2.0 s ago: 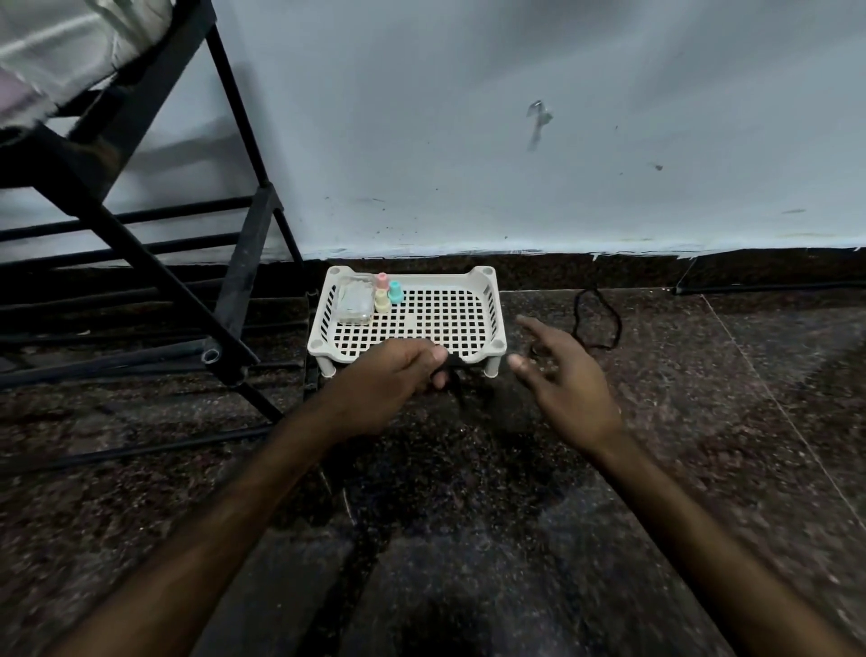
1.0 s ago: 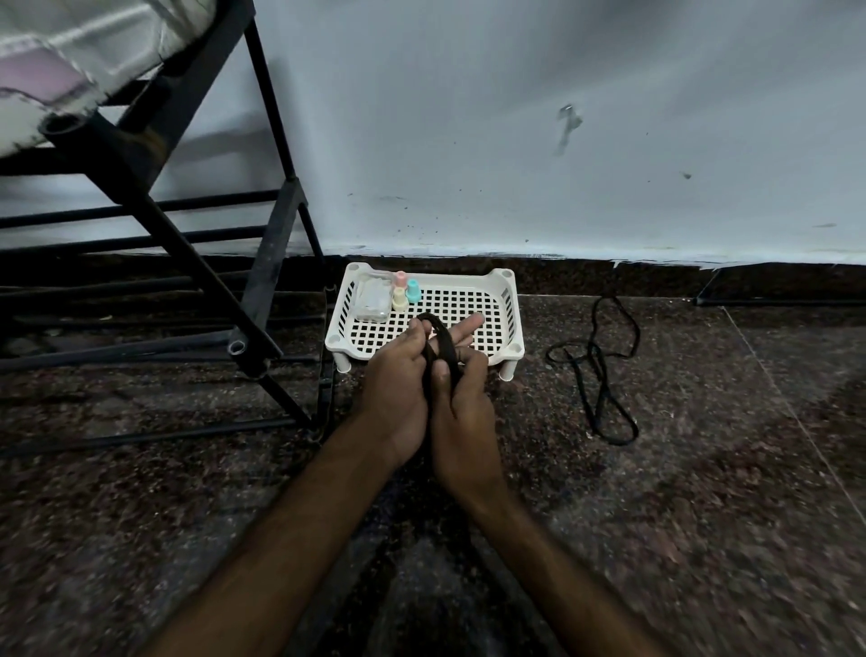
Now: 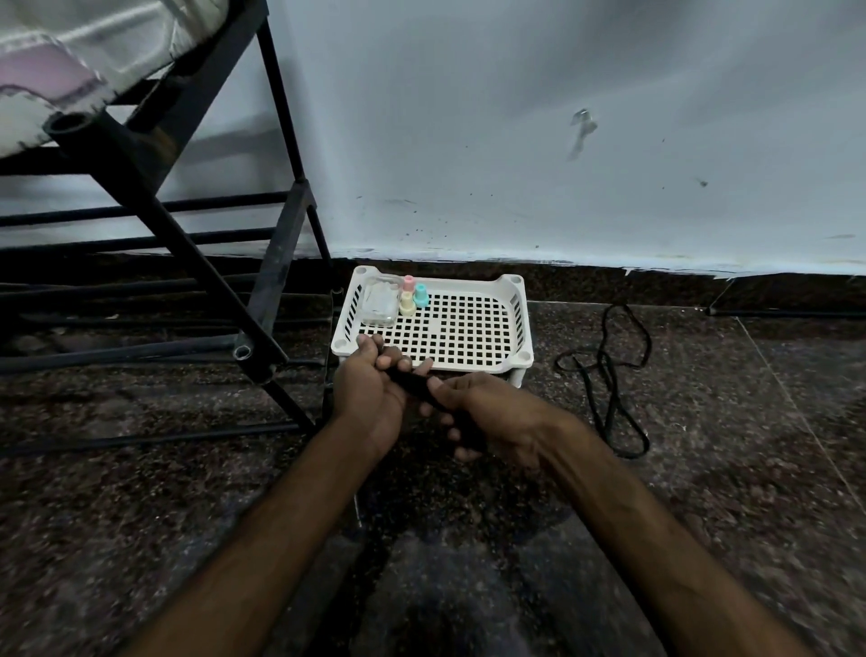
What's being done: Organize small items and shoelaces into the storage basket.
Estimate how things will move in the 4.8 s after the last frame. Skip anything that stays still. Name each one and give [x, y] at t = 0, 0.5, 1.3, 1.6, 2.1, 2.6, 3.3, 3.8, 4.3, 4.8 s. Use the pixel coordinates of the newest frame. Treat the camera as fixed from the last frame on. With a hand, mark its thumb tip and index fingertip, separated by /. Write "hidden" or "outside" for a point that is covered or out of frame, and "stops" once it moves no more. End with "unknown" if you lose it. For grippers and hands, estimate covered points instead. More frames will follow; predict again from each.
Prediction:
black shoelace: [422, 389] [417, 337] [416, 342] [417, 351] [372, 317] [375, 339] stops
black shoelace: [608, 374] [608, 374] [608, 374] [608, 374] [608, 374] [608, 374] [608, 374] [601, 354] [550, 442] [574, 440]
left hand: [369, 335]/[386, 342] [396, 324]/[396, 329] [418, 349]/[420, 360] [431, 400]/[427, 366] [392, 439]/[385, 415] [384, 387]/[374, 365] [388, 384]/[377, 366] [468, 393]/[458, 375] [509, 476]/[508, 470] [532, 460]/[517, 453]
right hand: [427, 377]/[423, 410] [434, 324]/[424, 354] [433, 332]/[423, 347] [395, 337]/[382, 369] [371, 329]/[384, 318] [393, 347]/[388, 327] [399, 342]/[395, 314] [584, 385]/[595, 363] [550, 477]/[540, 472] [590, 449]/[591, 451]

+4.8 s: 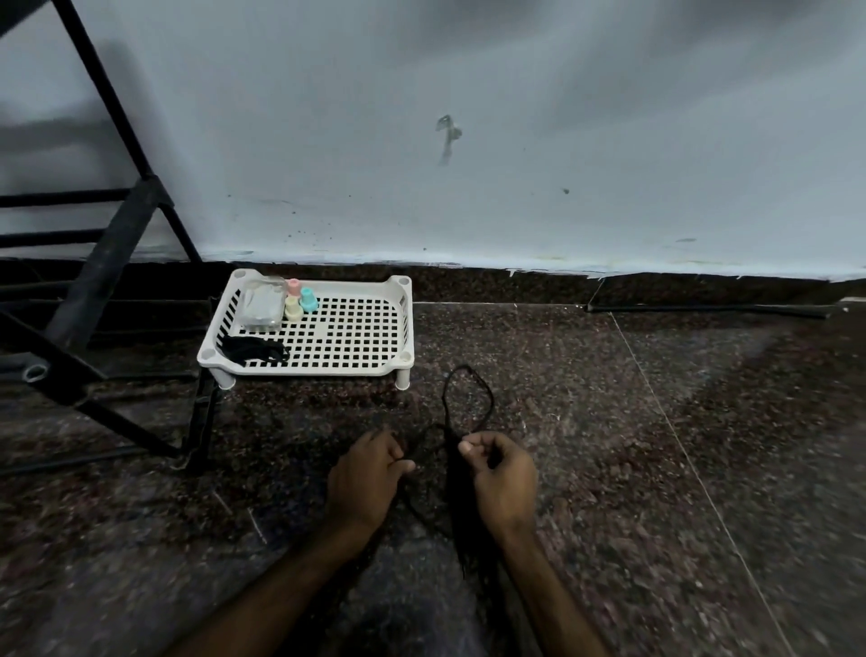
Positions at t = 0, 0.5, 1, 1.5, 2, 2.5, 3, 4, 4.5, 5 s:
black shoelace: [451, 436] [400, 456] [321, 547] [394, 489] [346, 508] [358, 465] hidden hidden hidden hidden
left hand: [414, 459]/[399, 454] [325, 402]/[309, 416] [187, 597]/[149, 627] [341, 461]/[332, 446] [345, 454]/[343, 448] [335, 412]/[342, 410] unknown
right hand: [464, 444]/[464, 446] [477, 360]/[482, 360] [463, 546]/[468, 557] [476, 479]/[465, 472] [360, 496]/[368, 482] [393, 438]/[391, 424] unknown

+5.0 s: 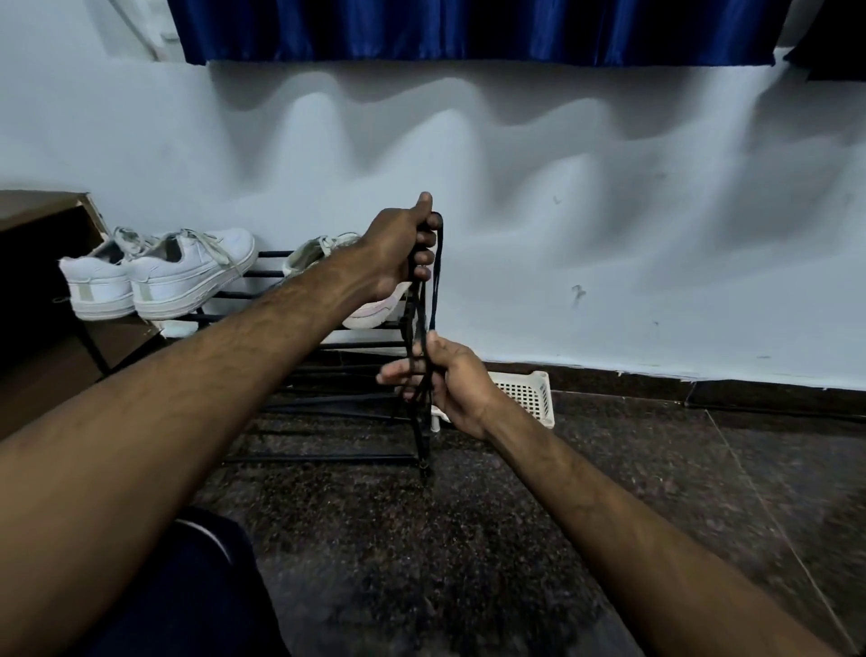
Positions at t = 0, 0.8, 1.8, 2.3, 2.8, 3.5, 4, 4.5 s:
black shoelace: [426, 305] [410, 324] [475, 291] [496, 259] [472, 272] [478, 250] [465, 254] [472, 276]
left hand: [430, 195]/[429, 228] [404, 280]/[380, 303] [443, 289]/[417, 326] [492, 271]/[479, 309] [489, 230]/[487, 270] [475, 211]/[493, 226] [458, 221]/[467, 244] [460, 266]/[467, 269]
right hand: [426, 331]/[415, 354] [445, 334]/[448, 374] [513, 268]/[537, 302] [539, 206]/[531, 231] [517, 206]/[504, 227] [491, 218]/[470, 240] [451, 243]/[451, 287] [480, 263]/[492, 295]

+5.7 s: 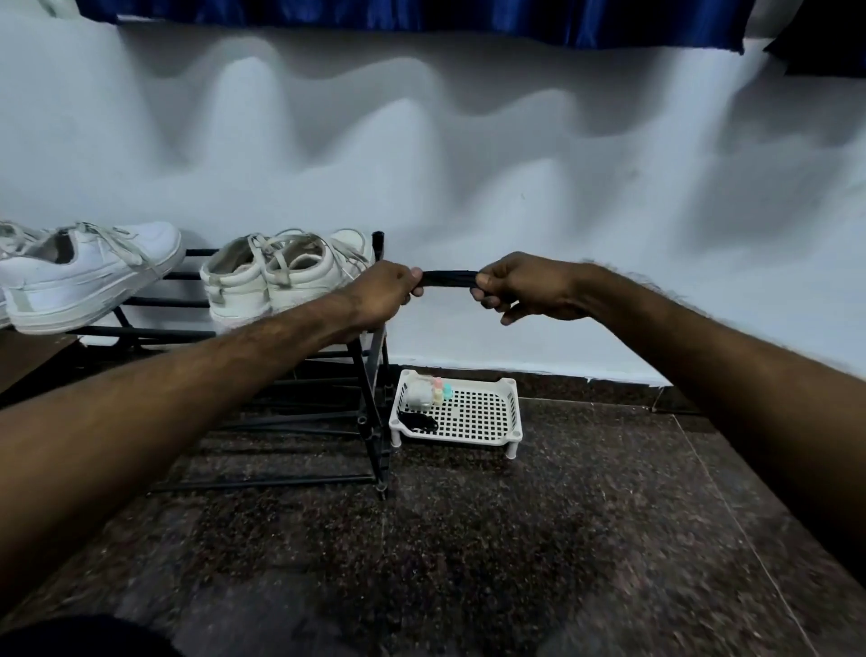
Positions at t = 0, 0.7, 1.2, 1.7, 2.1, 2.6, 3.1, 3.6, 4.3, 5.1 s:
black shoelace: [448, 279] [435, 401] [428, 384] [424, 416] [428, 417] stops
left hand: [418, 264]/[420, 296] [417, 398]/[413, 394] [419, 393]/[431, 401] [404, 415]/[403, 411] [420, 423]/[413, 408] [415, 423]/[409, 409] [415, 427]/[416, 420] [420, 387]/[416, 344] [218, 332]/[186, 292] [240, 334]/[222, 315]
right hand: [475, 276]/[480, 298] [446, 402]/[446, 417] [437, 384]/[431, 394] [435, 421]/[441, 426] [430, 430]/[440, 414] [446, 428]/[444, 411] [459, 416]/[456, 415] [451, 375]/[465, 352] [332, 307]/[339, 267] [302, 295]/[310, 263]

